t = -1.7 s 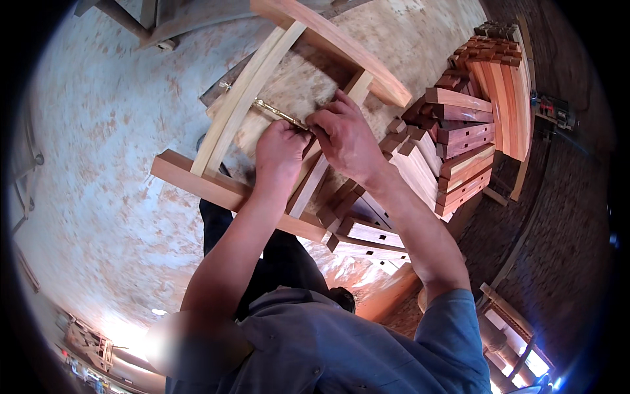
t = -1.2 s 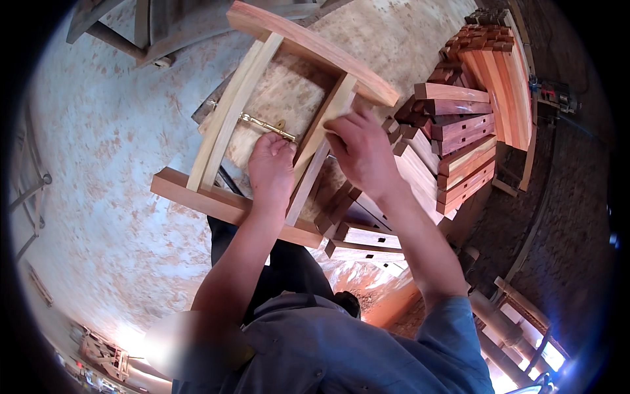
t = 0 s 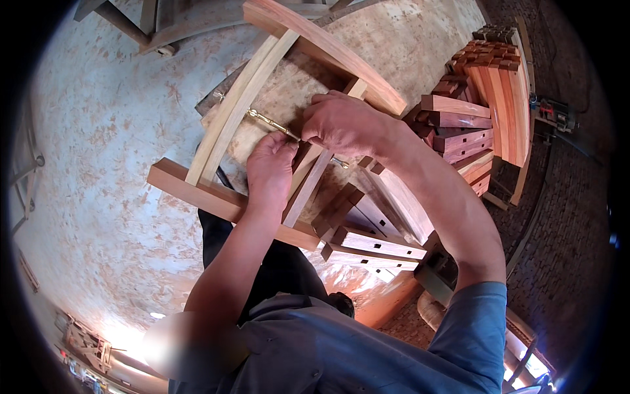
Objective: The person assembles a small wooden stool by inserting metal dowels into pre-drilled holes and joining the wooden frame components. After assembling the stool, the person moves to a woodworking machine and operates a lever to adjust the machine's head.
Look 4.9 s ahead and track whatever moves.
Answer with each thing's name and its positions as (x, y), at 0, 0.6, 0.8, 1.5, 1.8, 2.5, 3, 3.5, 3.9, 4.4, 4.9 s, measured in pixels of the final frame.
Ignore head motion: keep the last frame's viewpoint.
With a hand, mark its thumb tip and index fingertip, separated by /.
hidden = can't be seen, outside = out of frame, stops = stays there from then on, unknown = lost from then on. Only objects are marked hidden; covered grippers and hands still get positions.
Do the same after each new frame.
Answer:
right hand: (317, 137)/(318, 138) (314, 143)/(316, 140) (314, 140)/(313, 135) (345, 174)/(347, 162) (344, 167)/(342, 162) (339, 164)/(335, 161) (334, 162)/(331, 163) (334, 162)/(330, 163) (332, 164)/(332, 162) (331, 165)/(328, 161) (328, 163)/(326, 159)

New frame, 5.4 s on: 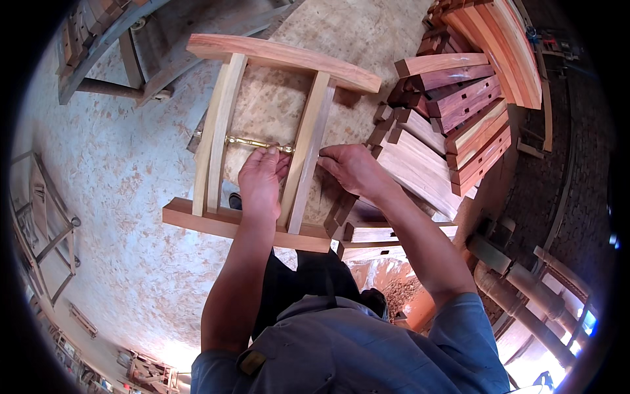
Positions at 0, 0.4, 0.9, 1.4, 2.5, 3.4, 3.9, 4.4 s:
right hand: (323, 164)/(322, 158) (325, 162)/(326, 165) (326, 155)/(324, 154) (327, 160)/(326, 155) (328, 153)/(327, 154) stops

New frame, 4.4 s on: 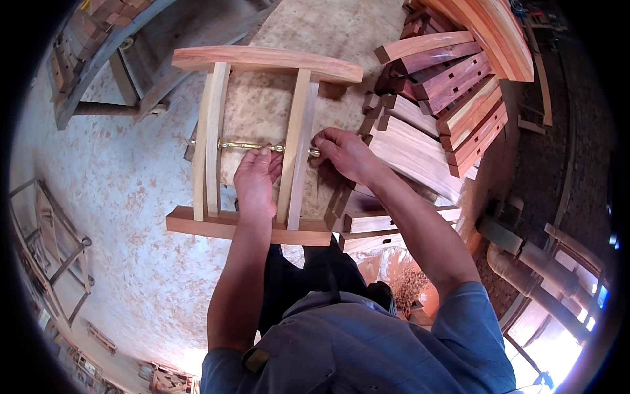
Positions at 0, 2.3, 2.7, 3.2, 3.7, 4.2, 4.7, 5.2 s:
left hand: (264, 149)/(270, 146) (267, 149)/(272, 145) (268, 147)/(273, 145) (272, 148)/(276, 146) (274, 148)/(279, 145) (183, 131)/(187, 142) (197, 131)/(202, 140) (199, 135)/(205, 141)
right hand: (317, 147)/(316, 148) (318, 147)/(314, 146) (318, 148)/(314, 148) (317, 149)/(313, 146) (317, 149)/(316, 146) (323, 146)/(322, 153) (324, 147)/(324, 162) (324, 148)/(322, 162)

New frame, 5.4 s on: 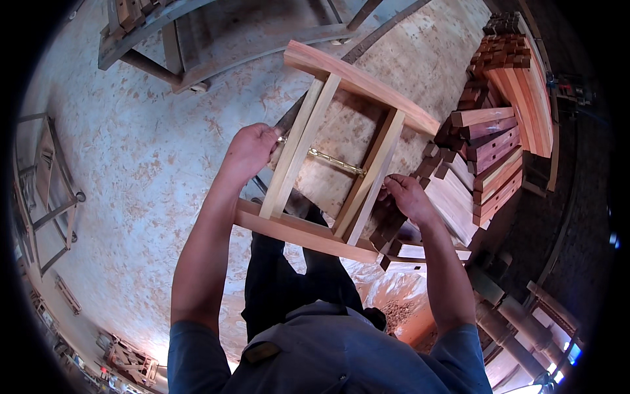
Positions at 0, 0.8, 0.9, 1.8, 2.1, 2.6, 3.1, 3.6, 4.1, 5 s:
wooden folding stool frame: (334, 158) (334, 157) (335, 157) (340, 160) (338, 157) (335, 158) (327, 172) (333, 181) (356, 170) (355, 172)
brass spindle rod: (337, 162) (340, 163) (340, 162) (348, 164) (344, 163) (333, 159) (326, 173) (334, 187) (354, 172) (353, 173)
small brass end bolt: (282, 140) (284, 139) (284, 139) (296, 141) (293, 141) hidden hidden hidden hidden hidden
left hand: (278, 132)/(279, 140) (280, 131)/(284, 137) (278, 134)/(281, 140) (293, 135)/(286, 152) (288, 137)/(288, 146) (279, 129)/(280, 138) (266, 149)/(265, 155) (223, 177)/(238, 176) (268, 159)/(277, 164) (267, 159)/(276, 157)
right hand: (387, 179)/(379, 190) (388, 180)/(381, 190) (388, 179)/(382, 190) (395, 181)/(388, 191) (392, 179)/(381, 184) (383, 168)/(364, 174) (379, 182)/(363, 184) (425, 193)/(397, 177) (424, 175)/(401, 169) (428, 187)/(409, 184)

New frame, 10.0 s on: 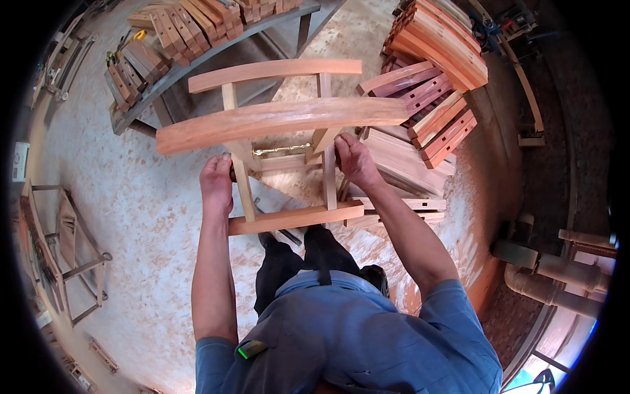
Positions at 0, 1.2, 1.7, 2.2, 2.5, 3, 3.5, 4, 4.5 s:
wooden folding stool frame: (282, 147) (281, 147) (278, 145) (221, 158) (169, 210) (164, 281) (186, 285) (195, 283) (198, 277)
brass spindle rod: (282, 149) (278, 151) (281, 146) (229, 152) (176, 203) (185, 259) (193, 289) (199, 288) (196, 278)
small brass end bolt: hidden hidden hidden (295, 148) (234, 198) hidden hidden hidden hidden
small brass end bolt: hidden hidden hidden (168, 165) (120, 216) (141, 267) (156, 295) (159, 279) (163, 262)
left hand: (226, 154)/(234, 157) (254, 194)/(229, 179) (256, 232)/(257, 223) (219, 238)/(226, 226) (194, 268)/(206, 249) (193, 300)/(198, 296) (211, 312)/(213, 303) (208, 313)/(210, 307) (200, 313)/(196, 310)
right hand: (337, 141)/(335, 146) (308, 135)/(315, 105) (297, 121)/(312, 98) (239, 115)/(268, 80) (174, 189)/(200, 146) (206, 341)/(180, 322) (230, 360)/(196, 341) (238, 340)/(208, 314) (225, 232)/(226, 231)

